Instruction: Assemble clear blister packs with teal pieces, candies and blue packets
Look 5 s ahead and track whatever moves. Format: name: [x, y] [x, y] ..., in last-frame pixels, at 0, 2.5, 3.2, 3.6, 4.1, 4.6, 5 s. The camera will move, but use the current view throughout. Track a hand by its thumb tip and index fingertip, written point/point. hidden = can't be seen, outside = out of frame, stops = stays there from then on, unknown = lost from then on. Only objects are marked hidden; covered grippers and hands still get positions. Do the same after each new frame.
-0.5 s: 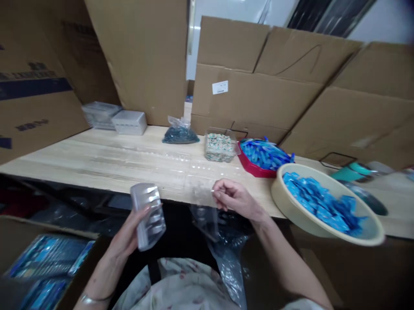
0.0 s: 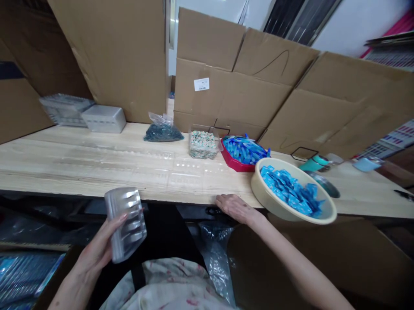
stack of clear blister trays: [126, 224] [111, 110] stops
plastic bag of teal pieces: [163, 131] [165, 128] [165, 124] [166, 122] [167, 127] [168, 131] [168, 132]
left hand: [130, 216]/[133, 206] [162, 118]/[159, 116] [154, 109]/[157, 113] [151, 108]/[154, 112] [154, 113]/[155, 113] [176, 128]/[168, 122] [173, 128]/[168, 122]
right hand: [222, 204]/[219, 206] [207, 168]/[199, 164] [181, 116]/[178, 115] [184, 119]/[179, 118] [184, 123]/[180, 122] [180, 120]/[178, 123] [179, 120]/[177, 122]

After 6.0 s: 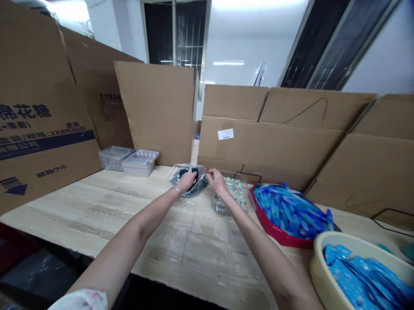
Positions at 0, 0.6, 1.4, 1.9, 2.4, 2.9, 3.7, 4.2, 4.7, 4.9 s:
handful of teal pieces: [193, 173] [185, 180] [185, 239] [164, 254] [146, 245] [136, 244] [134, 241] [132, 241] [124, 238] [109, 235]
small teal piece: hidden hidden [198, 225] [172, 238] [158, 235] [143, 221] [137, 225] [134, 226] [121, 223] [112, 210]
left hand: [197, 178]/[197, 176] [190, 169]/[193, 172] [192, 223]/[196, 223] [172, 238]/[172, 234] [146, 228]/[145, 230] [143, 229]/[147, 227] [141, 226]/[142, 224] [139, 226]/[140, 225] [128, 224]/[132, 221] [113, 217]/[116, 218]
right hand: [207, 174]/[207, 173] [206, 184]/[202, 179] [204, 225]/[202, 219] [179, 237]/[181, 230] [171, 228]/[174, 223] [149, 221]/[155, 213] [143, 223]/[141, 226] [140, 226]/[136, 226] [127, 225]/[126, 219] [120, 210]/[118, 206]

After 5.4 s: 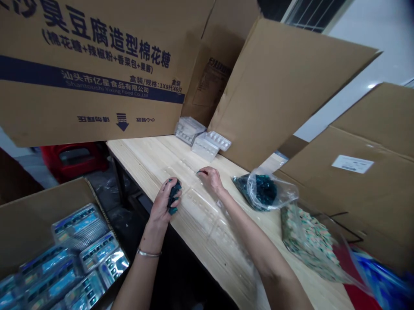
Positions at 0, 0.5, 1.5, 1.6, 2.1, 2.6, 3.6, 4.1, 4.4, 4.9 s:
handful of teal pieces: [173, 195] [174, 197] [180, 198] stops
left hand: [178, 180]/[176, 181] [176, 181]/[176, 182] [184, 185]/[184, 182] [185, 186]/[185, 182] [184, 185]/[184, 186] [185, 184]/[184, 185] stops
right hand: [199, 173]/[197, 172] [197, 176]/[196, 178] [186, 185]/[184, 184] [186, 185]/[185, 184] [187, 186]/[182, 186] [188, 184]/[185, 187] [193, 183]/[191, 183] [189, 185]/[185, 187] [187, 187]/[183, 188] [192, 184]/[189, 184]

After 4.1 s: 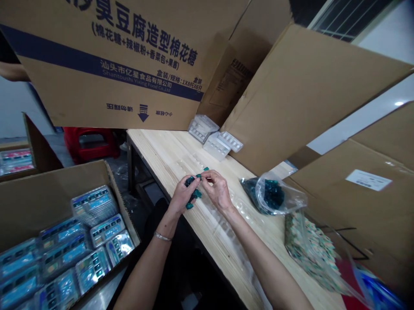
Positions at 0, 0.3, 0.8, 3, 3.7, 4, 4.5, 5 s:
handful of teal pieces: [193, 191] [192, 191] [193, 192] [185, 188] stops
small teal piece: [199, 177] [198, 177] [202, 177] [203, 165] stops
small teal piece: hidden hidden hidden [200, 193] [198, 191] [202, 164] [198, 158] [198, 159]
left hand: [200, 178]/[199, 180] [199, 178]/[198, 180] [201, 180]/[198, 181] [193, 176]/[191, 177] [190, 176]/[189, 176] stops
right hand: [204, 178]/[200, 180] [202, 180]/[198, 180] [206, 178]/[203, 178] [202, 167]/[200, 167] [201, 194]/[200, 193] [206, 167]/[205, 165] [201, 162]/[198, 163] [200, 160]/[197, 159]

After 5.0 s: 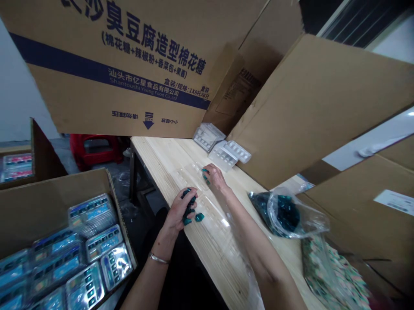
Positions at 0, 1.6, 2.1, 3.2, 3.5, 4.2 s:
small teal piece: [199, 217] [199, 217] [199, 217] [205, 192] [204, 193] [201, 194]
left hand: [196, 190]/[196, 191] [193, 189]/[192, 190] [194, 190]/[193, 190] [205, 198]/[202, 195] [204, 196]/[202, 194] [201, 196]/[198, 195]

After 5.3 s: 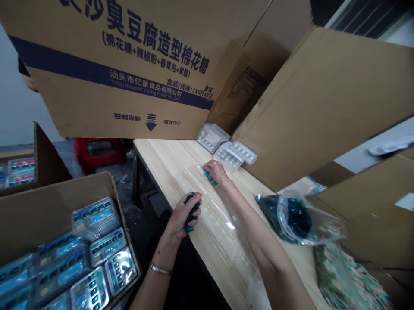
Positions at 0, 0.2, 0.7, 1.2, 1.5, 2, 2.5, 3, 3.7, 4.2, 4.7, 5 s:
handful of teal pieces: [191, 212] [192, 211] [190, 209] [196, 213] [196, 211] [197, 211] [198, 212] [197, 213] [194, 214] [187, 209] [180, 204] [177, 201]
small teal piece: hidden hidden hidden hidden [203, 192] [205, 194] [207, 196] [209, 199] [203, 201] [203, 162] [200, 165] [199, 167]
left hand: [200, 195]/[201, 197] [200, 195]/[201, 197] [190, 189]/[197, 190] [195, 191]/[203, 194] [204, 196]/[202, 193] [204, 196]/[201, 193] [206, 197]/[206, 196] [208, 201]/[206, 197] [206, 201]/[203, 201] [195, 192]/[196, 193] [186, 188]/[187, 187] [179, 183]/[182, 182]
right hand: [205, 168]/[203, 170] [203, 169]/[202, 170] [203, 173]/[201, 171] [201, 199]/[199, 199] [210, 192]/[208, 193] [208, 196]/[207, 193] [213, 196]/[210, 196] [213, 198]/[210, 199] [210, 205]/[203, 200] [205, 163]/[202, 162] unknown

